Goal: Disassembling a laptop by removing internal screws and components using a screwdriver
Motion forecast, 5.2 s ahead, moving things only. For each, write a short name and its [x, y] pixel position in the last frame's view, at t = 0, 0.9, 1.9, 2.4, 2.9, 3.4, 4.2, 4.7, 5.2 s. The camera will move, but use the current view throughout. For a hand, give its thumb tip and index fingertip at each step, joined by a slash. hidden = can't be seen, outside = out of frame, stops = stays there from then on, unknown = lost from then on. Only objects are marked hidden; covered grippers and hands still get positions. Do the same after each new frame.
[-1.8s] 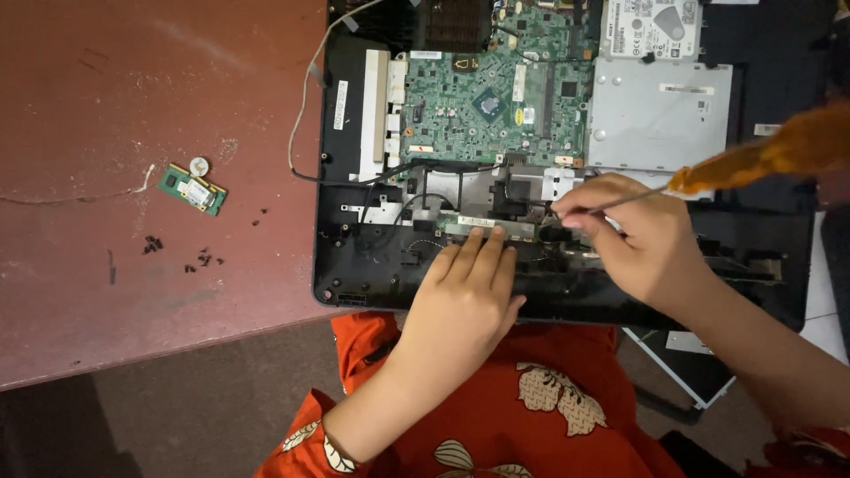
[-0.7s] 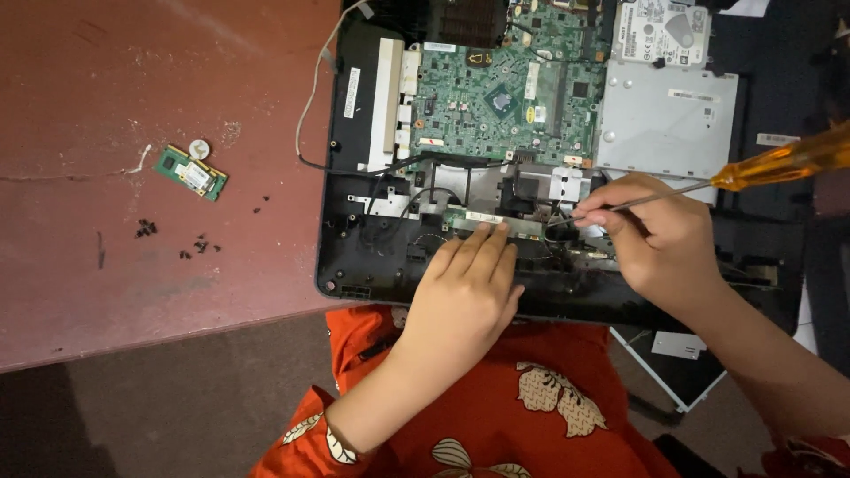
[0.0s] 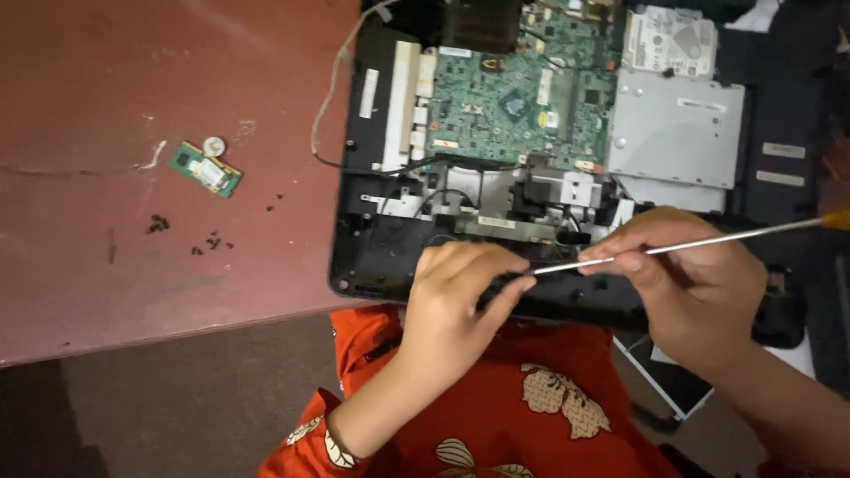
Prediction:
orange-handled long screwdriver: [817, 222] [637, 228] [819, 238] [844, 350] [639, 318] [520, 345] [517, 335] [514, 347] [510, 354]
narrow green circuit board strip: [505, 227] [505, 227] [505, 227] [572, 242] [510, 220] [314, 230] [333, 137] [333, 151] [329, 122]
left hand: [527, 286]/[520, 265] [303, 235]/[293, 241] [474, 278]/[471, 251] [527, 253]/[551, 219] [496, 251]/[428, 194] [320, 250]/[252, 245] [315, 170]/[270, 145] [309, 222]/[285, 196] [294, 174]/[265, 163]
right hand: [618, 259]/[614, 244] [536, 265]/[533, 259] [676, 228]/[670, 224] [689, 298]/[688, 286] [623, 348]/[623, 327] [537, 377]/[512, 353] [543, 348]/[526, 345] [545, 355]/[523, 351] [523, 376]/[512, 364]

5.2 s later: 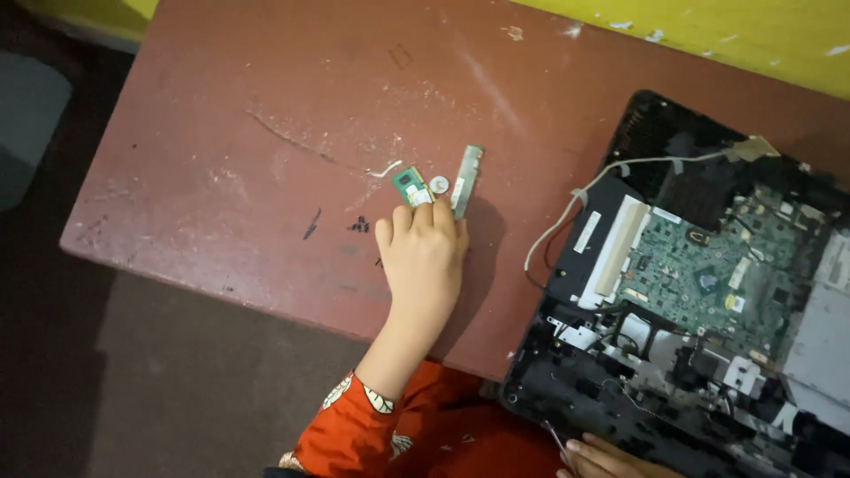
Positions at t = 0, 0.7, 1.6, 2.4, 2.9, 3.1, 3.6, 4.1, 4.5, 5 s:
orange-handled long screwdriver: [562, 447] hidden outside outside outside outside outside outside outside outside
narrow green circuit board strip: [466, 182] [474, 101] stops
open black laptop chassis: [764, 312] [759, 301] [727, 308] [685, 307] [644, 294] stops
left hand: [459, 219]/[442, 203] [529, 318]/[532, 271] [501, 328]/[509, 272] [448, 330]/[469, 286] [650, 235]/[683, 186] [781, 116]/[779, 94] outside outside outside outside
right hand: [570, 475]/[564, 458] [605, 471]/outside outside outside outside outside outside outside outside outside

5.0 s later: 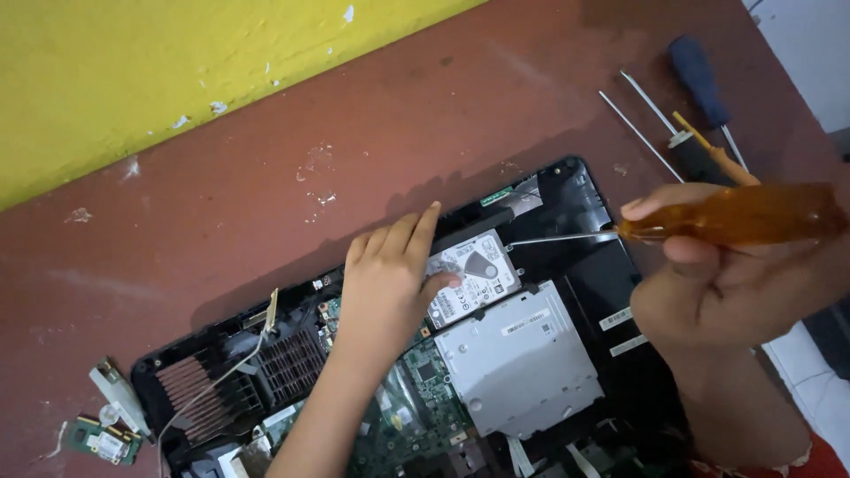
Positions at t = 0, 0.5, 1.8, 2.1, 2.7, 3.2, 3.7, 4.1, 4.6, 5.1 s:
orange-handled long screwdriver: [631, 232] [647, 231] [569, 253] [580, 246] [602, 228] [625, 211] [593, 215] [586, 204] [560, 192] [647, 230]
right hand: [703, 237]/[835, 175] [709, 235]/[700, 192] [719, 277]/[684, 273] [701, 294]/[704, 210] [717, 202]/[699, 231] [678, 184]/[651, 180] [645, 212]/[578, 169] [679, 186]/[578, 158] [605, 201]/[551, 191] [544, 238]/[531, 232]

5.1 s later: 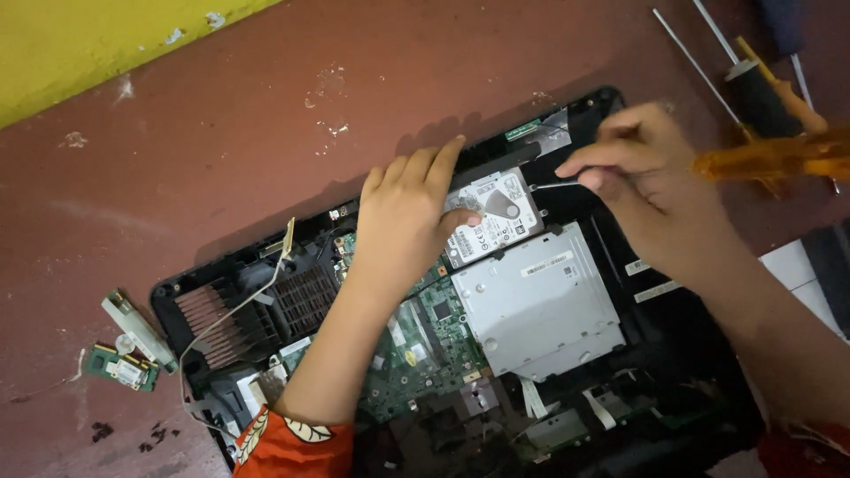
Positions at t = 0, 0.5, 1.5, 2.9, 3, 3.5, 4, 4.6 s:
orange-handled long screwdriver: [704, 166] [665, 165] [655, 130] [705, 130] [717, 134] [716, 125] [717, 121] [787, 120]
left hand: [478, 221]/[454, 138] [476, 221]/[454, 138] [479, 216]/[455, 133] [477, 215]/[461, 136] [477, 215]/[461, 136] [475, 215]/[460, 135] [474, 212]/[460, 134] [482, 212]/[476, 144]
right hand: [583, 177]/[568, 172] [561, 185]/[553, 173] [562, 173]/[556, 163] [556, 173]/[549, 172] [556, 169]/[554, 171] [560, 167]/[555, 170] [557, 169]/[553, 169] [567, 167]/[568, 165]

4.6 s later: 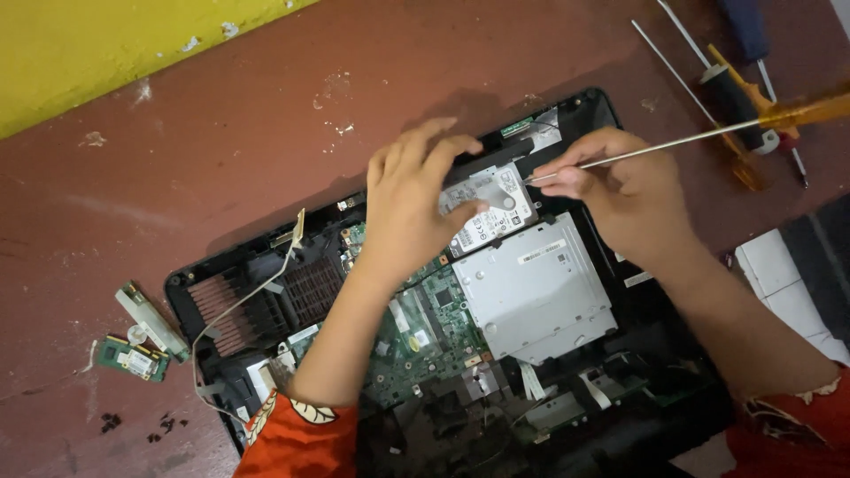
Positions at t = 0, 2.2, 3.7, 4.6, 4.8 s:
orange-handled long screwdriver: [765, 119] hidden [711, 226] [711, 226] [711, 212]
left hand: [481, 212]/[475, 145] outside/[119, 477] [523, 430]/[530, 391] stops

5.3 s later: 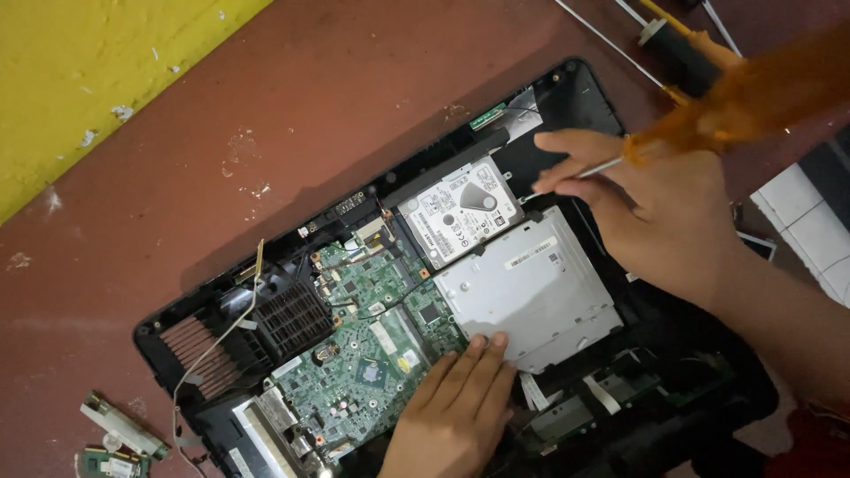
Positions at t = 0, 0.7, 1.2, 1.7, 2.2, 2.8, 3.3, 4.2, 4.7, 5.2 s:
orange-handled long screwdriver: [635, 153] [668, 120] [638, 151] [644, 140] [625, 145] [641, 125] [622, 156] [624, 136] [624, 133] [631, 135]
left hand: [507, 413]/[507, 364] [501, 397]/[505, 352] [498, 396]/[502, 350] [497, 395]/[502, 347] [497, 393]/[503, 344] [495, 391]/[501, 342] stops
right hand: [569, 188]/[544, 160] [585, 165]/[568, 126] [576, 182]/[550, 114] [576, 175]/[550, 136] [539, 187]/[522, 175] [547, 173]/[541, 167] [542, 179]/[523, 173] [551, 172]/[538, 145] [556, 172]/[545, 152] [555, 173]/[536, 160]

